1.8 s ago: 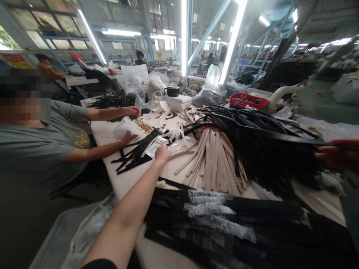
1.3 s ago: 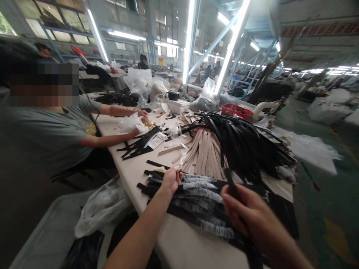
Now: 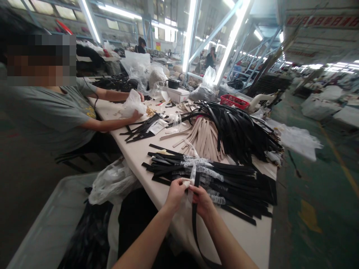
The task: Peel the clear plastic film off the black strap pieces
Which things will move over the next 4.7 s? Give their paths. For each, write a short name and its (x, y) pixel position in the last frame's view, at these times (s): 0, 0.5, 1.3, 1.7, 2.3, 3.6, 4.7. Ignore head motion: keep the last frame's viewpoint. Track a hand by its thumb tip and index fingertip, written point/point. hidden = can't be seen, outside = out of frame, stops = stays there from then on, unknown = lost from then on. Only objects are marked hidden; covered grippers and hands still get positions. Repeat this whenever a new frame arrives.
clear plastic film sleeve: (194, 170) (192, 171) (189, 170) (186, 171) (184, 171) (168, 171) (172, 170)
left hand: (191, 184)/(191, 182) (188, 186)/(190, 184) (186, 184)/(187, 183) (185, 185)/(185, 184) (182, 187)/(183, 185) (174, 181)/(177, 184) (175, 174)/(183, 178)
right hand: (190, 187)/(190, 186) (192, 187)/(192, 188) (186, 190)/(188, 189) (185, 190)/(185, 187) (184, 193)/(184, 190) (182, 178)/(180, 183) (179, 191)/(175, 206)

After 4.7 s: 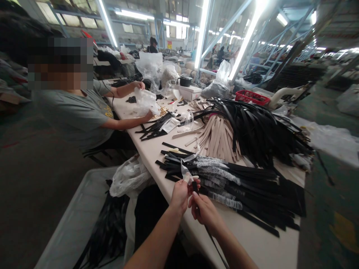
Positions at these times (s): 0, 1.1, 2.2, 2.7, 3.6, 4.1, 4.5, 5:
long black strap: (212, 239) (210, 228) (211, 223) (220, 218) (224, 221) (235, 227) (232, 230) (224, 233)
clear plastic film sleeve: (186, 169) (192, 170) (191, 173) (197, 176) (204, 173) (207, 176) (205, 179) (196, 186)
left hand: (189, 173)/(196, 178) (196, 182)/(203, 185) (202, 190)/(209, 192) (212, 193)/(218, 199) (216, 187)/(227, 200) (229, 200)/(243, 215) (228, 207)/(238, 219) (220, 210)/(227, 219)
right hand: (194, 191)/(189, 206) (198, 195)/(194, 202) (207, 206)/(202, 216) (218, 212)/(212, 223) (226, 224)/(217, 236) unknown

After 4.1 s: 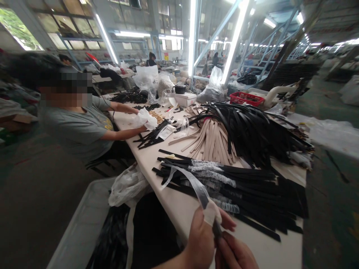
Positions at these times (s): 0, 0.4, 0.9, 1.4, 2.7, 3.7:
long black strap: (217, 230) (215, 234) (214, 238) (205, 227) (200, 222) (175, 196)
clear plastic film sleeve: (192, 180) (191, 184) (187, 191) (180, 192) (197, 217) (192, 218)
left hand: (211, 203)/(227, 218) (211, 210)/(223, 222) (209, 214)/(217, 224) (199, 213)/(205, 220) (192, 204)/(195, 204) (184, 184)/(184, 189)

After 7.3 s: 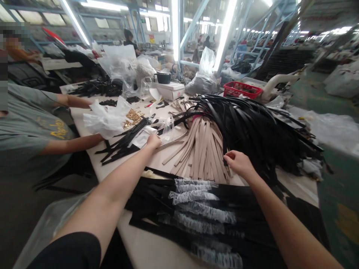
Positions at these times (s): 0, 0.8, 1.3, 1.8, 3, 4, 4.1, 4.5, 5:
long black strap: (226, 149) (230, 158) (223, 233) outside outside outside outside outside outside
clear plastic film sleeve: (166, 132) (160, 147) (161, 169) (166, 165) (166, 215) (152, 223) (144, 226) (145, 228) (158, 230)
left hand: (164, 139)/(162, 139) (160, 175)/(158, 167) (158, 205)/(159, 198) (170, 178)/(167, 178) (179, 245)/(180, 242) outside outside outside outside
right hand: (226, 156)/(228, 156) (238, 159)/(231, 153) unknown

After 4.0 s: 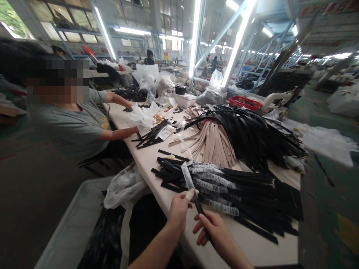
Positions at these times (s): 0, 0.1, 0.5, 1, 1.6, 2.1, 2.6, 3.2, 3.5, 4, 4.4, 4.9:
long black strap: (209, 235) (208, 235) (209, 229) (215, 229) (213, 231) (214, 229) (212, 228) (211, 227) (212, 233) (211, 234) (212, 239) (210, 244)
clear plastic film sleeve: (186, 169) (181, 170) (181, 173) (188, 174) (183, 167) (192, 181) (190, 182) (193, 187) (194, 193) (196, 195) (211, 236) (214, 255)
left hand: (195, 192)/(198, 198) (195, 192)/(196, 197) (197, 195)/(198, 203) (204, 201)/(205, 210) (195, 186)/(200, 189) (205, 200)/(211, 207) (202, 201)/(208, 205) (200, 195)/(204, 197) (200, 197)/(203, 198) (194, 190)/(199, 189) (204, 207)/(207, 208) (189, 155)/(192, 158)
right hand: (199, 213)/(195, 222) (200, 215)/(196, 226) (204, 215)/(200, 225) (207, 216)/(204, 225) (210, 220)/(206, 234) (211, 221)/(209, 240) (208, 221)/(205, 237) (208, 220)/(206, 234) (208, 222)/(205, 234) (209, 226)/(205, 233) (197, 189)/(195, 193) (203, 184)/(201, 179)

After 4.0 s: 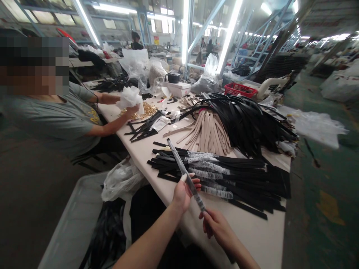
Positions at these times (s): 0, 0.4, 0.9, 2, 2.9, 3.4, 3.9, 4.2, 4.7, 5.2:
long black strap: (206, 217) (207, 222) (204, 227) (238, 162) hidden hidden hidden hidden hidden hidden
clear plastic film sleeve: (191, 184) (206, 219) (208, 236) (219, 159) hidden hidden hidden hidden hidden hidden
long black strap: hidden hidden hidden hidden (226, 112) (222, 136) (217, 174) (212, 209) (220, 227) (211, 237)
clear plastic film sleeve: hidden hidden hidden hidden (177, 116) (179, 124) (183, 136) (190, 157) (188, 171) (183, 158)
left hand: (189, 179)/(194, 178) (199, 194)/(202, 195) (183, 146)/(186, 148) (214, 162)/(217, 152) (178, 128)/(177, 127) unknown
right hand: (204, 211)/(200, 217) (192, 178)/(190, 181) (197, 173)/(195, 168) (305, 167)/(305, 168) (237, 123)/(238, 120) unknown

